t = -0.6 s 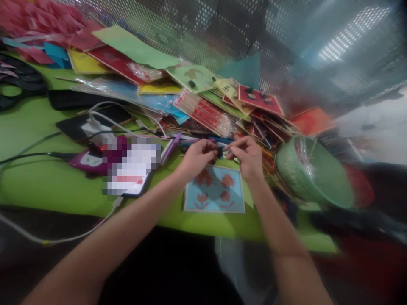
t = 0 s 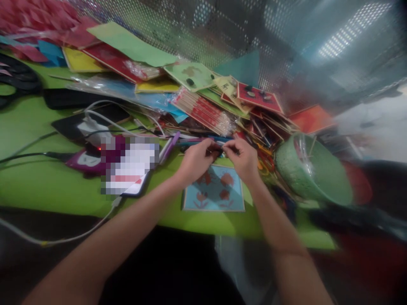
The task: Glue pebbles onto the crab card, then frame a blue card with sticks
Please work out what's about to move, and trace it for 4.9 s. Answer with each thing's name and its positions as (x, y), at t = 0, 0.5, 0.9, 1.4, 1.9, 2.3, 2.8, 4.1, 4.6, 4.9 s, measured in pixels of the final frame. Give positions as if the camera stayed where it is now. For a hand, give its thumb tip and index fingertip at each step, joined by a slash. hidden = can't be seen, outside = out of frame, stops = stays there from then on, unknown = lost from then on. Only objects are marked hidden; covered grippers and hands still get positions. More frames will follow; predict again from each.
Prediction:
black pebble: (214, 149) (210, 160) stops
left hand: (216, 153)/(218, 151) (206, 147)/(210, 145) (201, 149)/(206, 150) (203, 145)/(208, 141) (222, 148)/(221, 143) (224, 149)/(222, 144) (226, 150)/(223, 149) (226, 149)/(222, 148) stops
right hand: (224, 147)/(222, 149) (278, 278)/(270, 281) (242, 163)/(236, 157) (224, 150)/(223, 150) (221, 149)/(219, 147) (222, 148)/(218, 147) (223, 149)/(218, 149) (223, 145)/(221, 147) (222, 148)/(219, 149) (224, 145)/(224, 145)

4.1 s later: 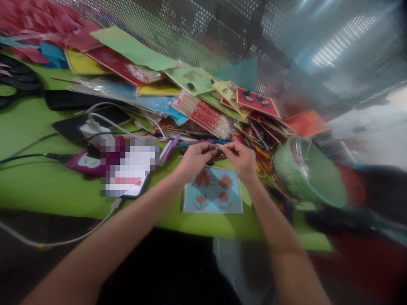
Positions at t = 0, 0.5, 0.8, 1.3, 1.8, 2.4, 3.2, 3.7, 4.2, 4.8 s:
small white pebble: hidden hidden hidden hidden hidden (219, 157) hidden hidden (212, 151) (217, 149)
left hand: (225, 152)/(222, 151) (222, 154)/(222, 150) (223, 151)/(222, 148) (222, 152)/(219, 148) (215, 148)/(215, 144) (194, 147)/(198, 143) (200, 144)/(204, 143) (208, 152)/(212, 150) (208, 151)/(210, 150) (218, 152)/(217, 148)
right hand: (222, 148)/(220, 150) (221, 151)/(219, 151) (223, 147)/(223, 148) (223, 150)/(221, 148) (224, 148)/(223, 145) (261, 229)/(259, 235) (219, 158)/(219, 157) (221, 156)/(221, 157) (225, 161)/(221, 160) (219, 152)/(220, 150)

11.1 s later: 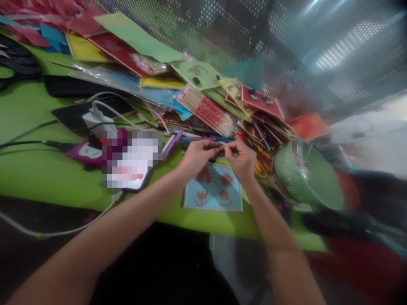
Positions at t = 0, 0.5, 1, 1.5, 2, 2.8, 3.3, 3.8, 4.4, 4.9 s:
small white pebble: (222, 148) (219, 147) (221, 147) (219, 146) (213, 144) hidden hidden hidden hidden hidden
blue pebble: hidden hidden hidden (222, 156) (222, 156) (222, 156) (221, 140) (222, 145) (221, 147) (220, 148)
thin metal tweezers: (232, 152) (230, 154) (232, 154) (242, 151) hidden hidden (233, 148) (235, 151) (231, 155) (232, 154)
left hand: (228, 150)/(223, 148) (224, 147)/(219, 144) (227, 150)/(221, 147) (224, 147)/(221, 142) (211, 145)/(216, 143) (214, 146)/(218, 144) (225, 144)/(221, 140) (227, 148)/(224, 143) (229, 152)/(225, 145) (230, 152)/(227, 147)
right hand: (226, 146)/(223, 150) (222, 149)/(218, 147) (226, 148)/(223, 149) (241, 142)/(241, 142) (269, 256)/(271, 258) (234, 152)/(236, 151) (225, 146)/(223, 142) (225, 147)/(227, 145) (224, 150)/(220, 147) (225, 151)/(220, 149)

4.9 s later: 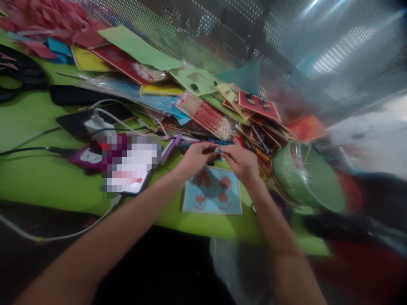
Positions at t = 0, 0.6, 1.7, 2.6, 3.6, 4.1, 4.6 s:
left hand: (228, 154)/(225, 149) (228, 156)/(223, 151) (223, 151)/(219, 146) (216, 152)/(224, 146) stops

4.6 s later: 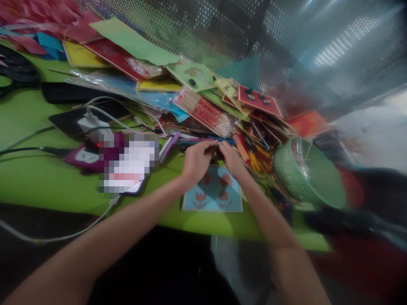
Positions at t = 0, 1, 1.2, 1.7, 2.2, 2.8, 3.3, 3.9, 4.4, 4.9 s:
left hand: (213, 149)/(220, 142) (220, 146)/(218, 146) (221, 146)/(219, 145) (221, 144)/(218, 143) (223, 145)/(219, 144) (222, 144)/(218, 143) (222, 142)/(216, 141) (227, 146)/(221, 145) stops

